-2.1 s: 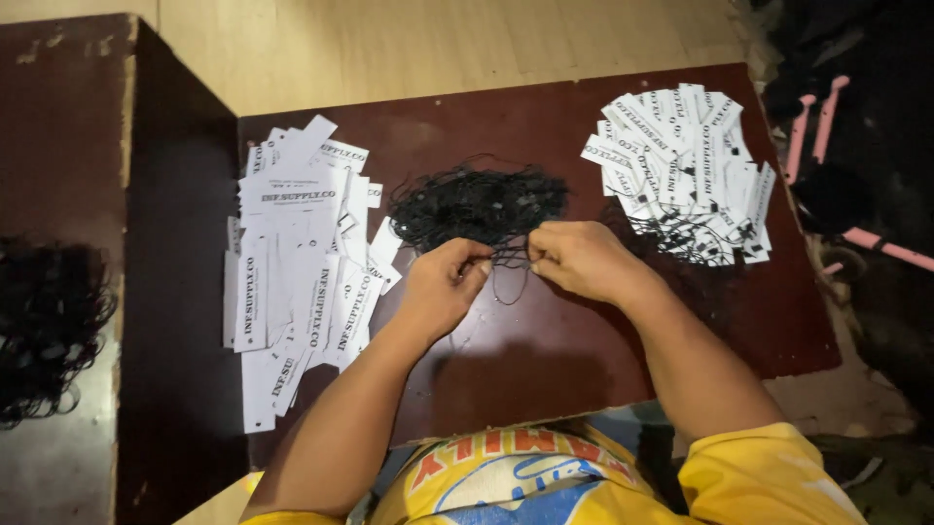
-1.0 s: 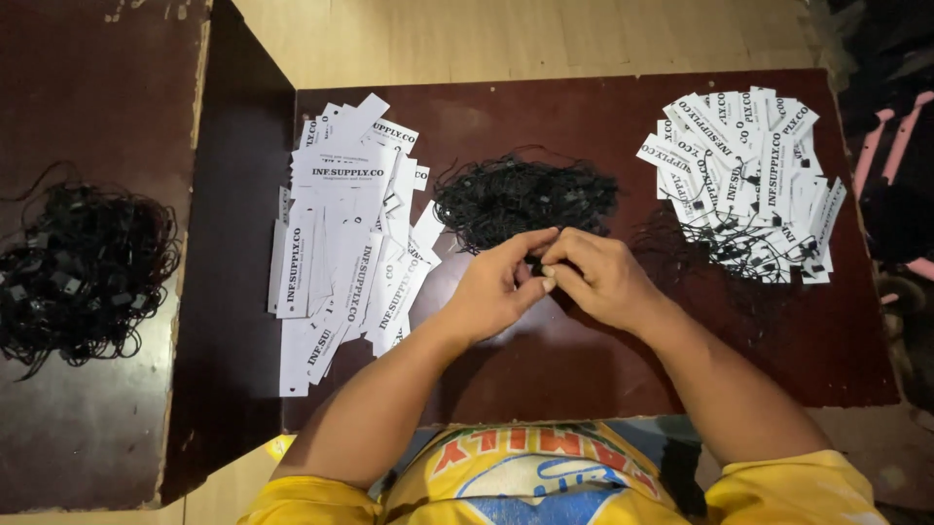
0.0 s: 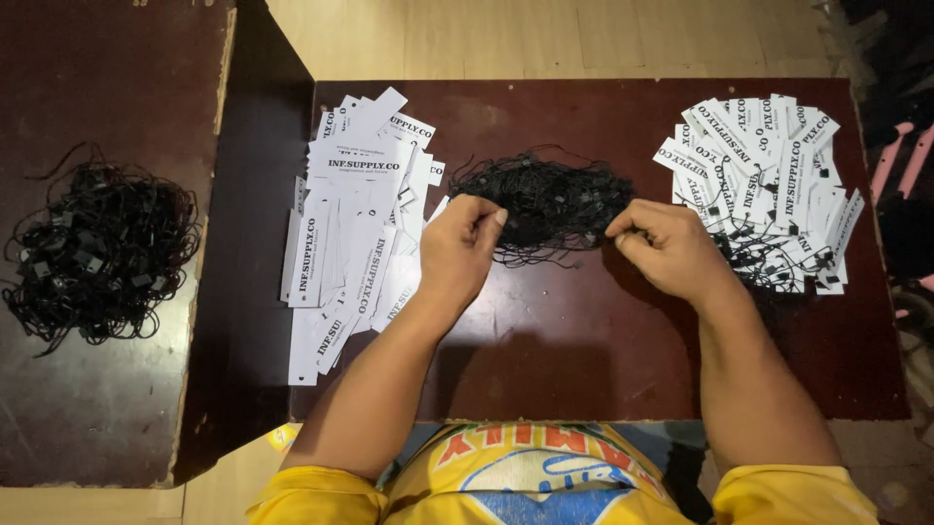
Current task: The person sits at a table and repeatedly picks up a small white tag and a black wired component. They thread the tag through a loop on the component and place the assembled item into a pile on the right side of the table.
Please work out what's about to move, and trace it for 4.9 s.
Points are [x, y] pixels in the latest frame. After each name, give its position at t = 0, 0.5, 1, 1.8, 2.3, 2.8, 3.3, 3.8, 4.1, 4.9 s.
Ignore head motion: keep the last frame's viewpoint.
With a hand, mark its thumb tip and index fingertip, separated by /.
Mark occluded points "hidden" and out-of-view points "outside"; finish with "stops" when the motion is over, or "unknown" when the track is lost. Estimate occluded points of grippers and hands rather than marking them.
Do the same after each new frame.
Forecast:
black cord loop with plastic fastener: [569, 233] [565, 270] [555, 257] [555, 266] [547, 261] [542, 276] [535, 273] [535, 275] [534, 275] [520, 286]
left hand: [499, 217]/[497, 216] [554, 263]/[553, 268] [544, 248]/[539, 251] [546, 261]/[549, 241] [542, 263]/[549, 241] [502, 216]/[496, 209] [481, 208]/[464, 200] [373, 192]/[345, 193] [371, 196]/[344, 196] [380, 187]/[353, 175]
right hand: [625, 236]/[613, 240] [557, 285]/[543, 244] [569, 261]/[567, 265] [555, 273]/[551, 253] [547, 271]/[548, 269] [549, 262]/[550, 273] [540, 270]/[544, 276] [538, 269]/[542, 277] [542, 270]/[542, 279] [527, 277]/[523, 282]

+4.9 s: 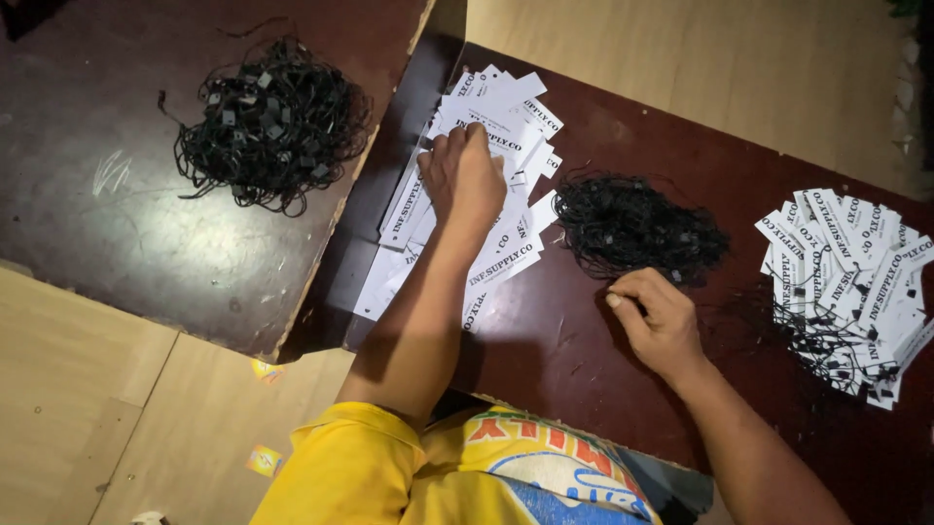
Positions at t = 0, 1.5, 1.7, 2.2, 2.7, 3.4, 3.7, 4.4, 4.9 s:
left hand: [500, 161]/[481, 141] [496, 181]/[478, 161] [506, 177]/[478, 155] [503, 196]/[481, 164] [505, 184]/[488, 162] [511, 195]/[487, 165] [499, 202]/[478, 165] [488, 157]/[475, 151] [452, 171]/[472, 145]

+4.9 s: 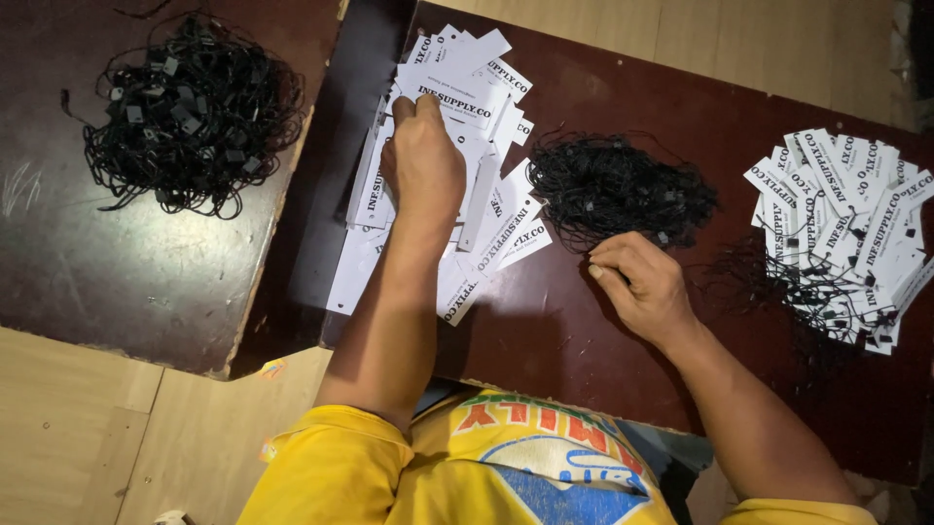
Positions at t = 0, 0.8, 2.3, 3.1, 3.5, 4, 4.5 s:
black cord loop with plastic fastener: [587, 261] [587, 261] [599, 270] [615, 261] [633, 248] [643, 245] [635, 258]
white paper tag: [473, 201] [476, 186] [582, 255] [604, 269] [626, 273] [642, 266] [633, 245]
left hand: [416, 148]/[434, 118] [425, 154]/[442, 123] [582, 194]/[609, 183] [609, 219]/[634, 215] [628, 255]/[630, 246] [649, 275]/[648, 266] [634, 243]/[645, 243]
right hand: [594, 264]/[595, 263] [594, 263]/[594, 263] [608, 264]/[609, 266] [615, 263]/[616, 264] [630, 253]/[635, 257] [641, 246]/[643, 252] [645, 239]/[649, 244]

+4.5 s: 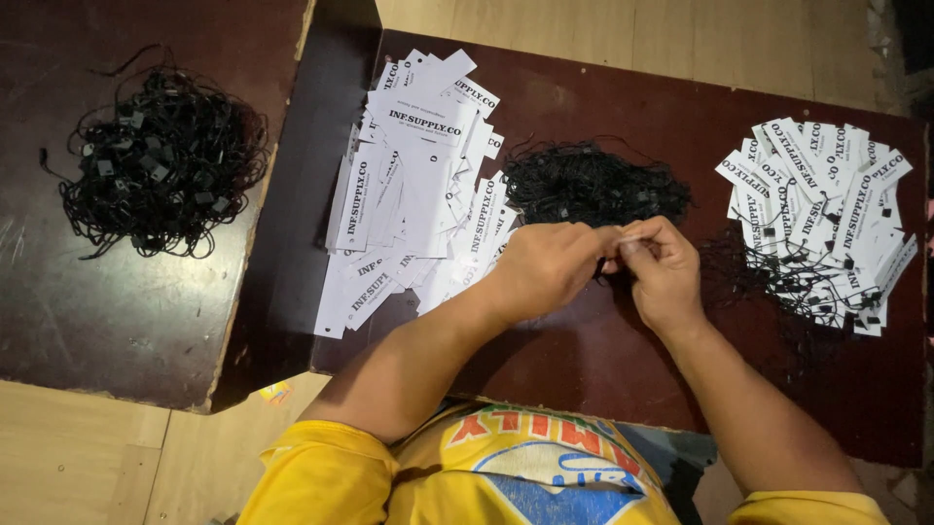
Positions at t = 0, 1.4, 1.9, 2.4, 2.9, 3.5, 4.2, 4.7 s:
white paper tag: [604, 248] [594, 260] [584, 276] stops

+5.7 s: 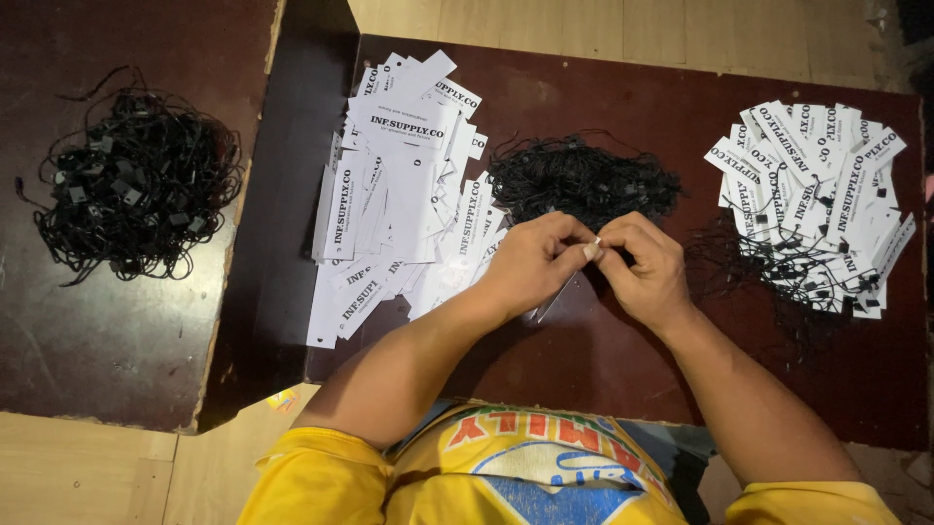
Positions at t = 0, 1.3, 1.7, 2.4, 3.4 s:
left hand: [592, 248]/[593, 242] [586, 247]/[587, 243] [585, 246]/[583, 245] [585, 247]/[580, 246] [583, 245]/[575, 251]

